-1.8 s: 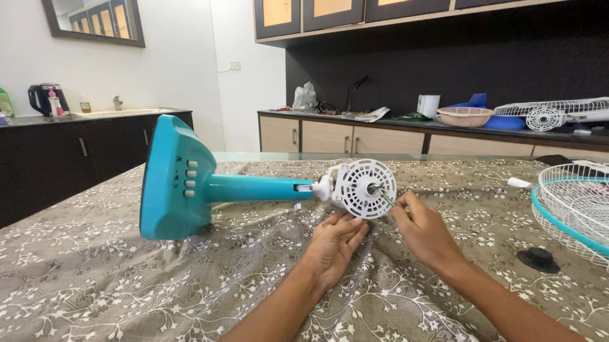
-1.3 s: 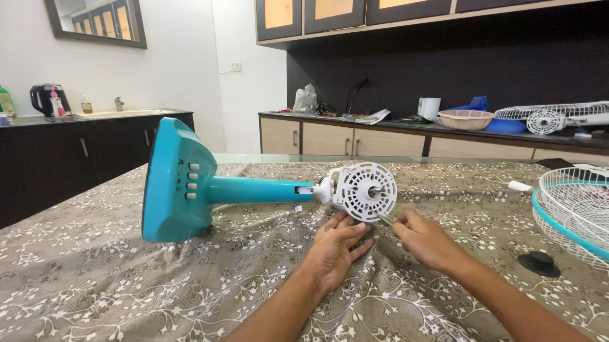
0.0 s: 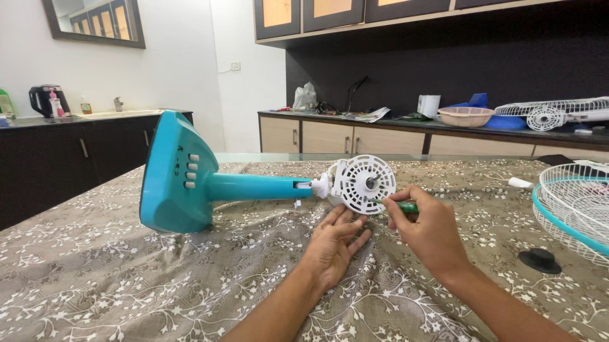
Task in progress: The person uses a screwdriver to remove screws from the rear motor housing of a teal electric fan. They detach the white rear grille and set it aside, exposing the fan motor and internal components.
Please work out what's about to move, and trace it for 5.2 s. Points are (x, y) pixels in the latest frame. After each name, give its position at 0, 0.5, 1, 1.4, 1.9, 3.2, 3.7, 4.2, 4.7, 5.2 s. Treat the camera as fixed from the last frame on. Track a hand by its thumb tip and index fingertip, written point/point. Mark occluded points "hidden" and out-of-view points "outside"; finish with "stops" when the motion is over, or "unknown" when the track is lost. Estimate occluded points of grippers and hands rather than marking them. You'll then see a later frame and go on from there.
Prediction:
left hand: (359, 224)/(345, 202) (355, 219)/(346, 202) (350, 207)/(348, 206) (344, 205)/(343, 206) (335, 201)/(336, 205) stops
right hand: (386, 205)/(387, 205) (383, 205)/(385, 203) (383, 207)/(385, 206) (381, 212)/(384, 208) (380, 211)/(385, 207) (391, 203)/(390, 205) (383, 209)/(386, 204) (390, 203)/(403, 210) (391, 204)/(397, 211) (387, 203)/(396, 207)

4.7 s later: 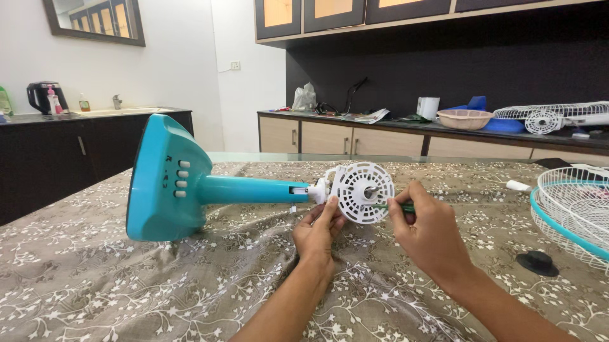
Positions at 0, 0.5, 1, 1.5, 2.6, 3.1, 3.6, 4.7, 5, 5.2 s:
green-handled screwdriver: (391, 207) (392, 210) (390, 209) (385, 208) (387, 211) (391, 215) (383, 217) (393, 223) stops
right hand: (391, 205)/(396, 212) (386, 203)/(395, 207) (383, 204)/(391, 206) (379, 212)/(386, 201) (385, 216)/(385, 204) (377, 213)/(377, 213) (379, 221)/(373, 212) (387, 211)/(380, 211) (394, 214)/(385, 211) (396, 212)/(386, 209)

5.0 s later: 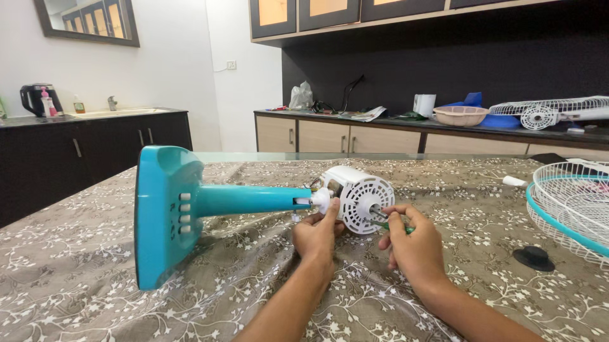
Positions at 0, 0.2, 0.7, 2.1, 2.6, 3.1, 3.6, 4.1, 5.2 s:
teal electric fan with white motor housing: (247, 199) (245, 199) (241, 201) (240, 210) (241, 216) stops
green-handled screwdriver: (392, 226) (391, 223) (391, 223) (390, 225) (384, 226) (379, 226) (380, 228) (381, 229) (386, 230)
right hand: (392, 216)/(382, 212) (393, 214)/(384, 210) (395, 211)/(381, 209) (386, 220)/(382, 217) (388, 221)/(381, 226) (384, 231)/(378, 225) (383, 222)/(378, 232) (379, 225)/(375, 234) (379, 232)/(375, 222)

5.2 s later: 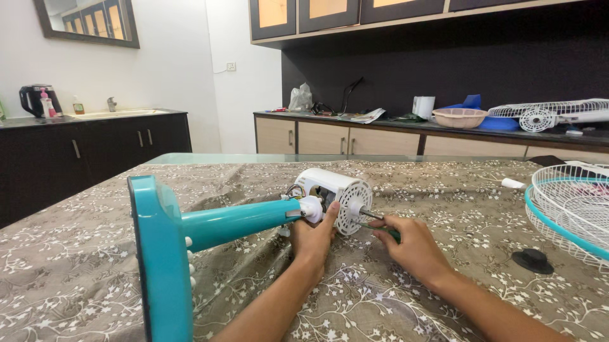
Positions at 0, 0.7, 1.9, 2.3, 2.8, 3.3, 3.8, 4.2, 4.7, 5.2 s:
right hand: (375, 233)/(371, 223) (376, 225)/(371, 230) (373, 231)/(370, 231) (368, 232)/(364, 223) (372, 227)/(368, 236) (370, 229)/(367, 230) (371, 235)/(370, 230) (374, 226)/(368, 232) (373, 232)/(369, 227) (371, 227)/(373, 234)

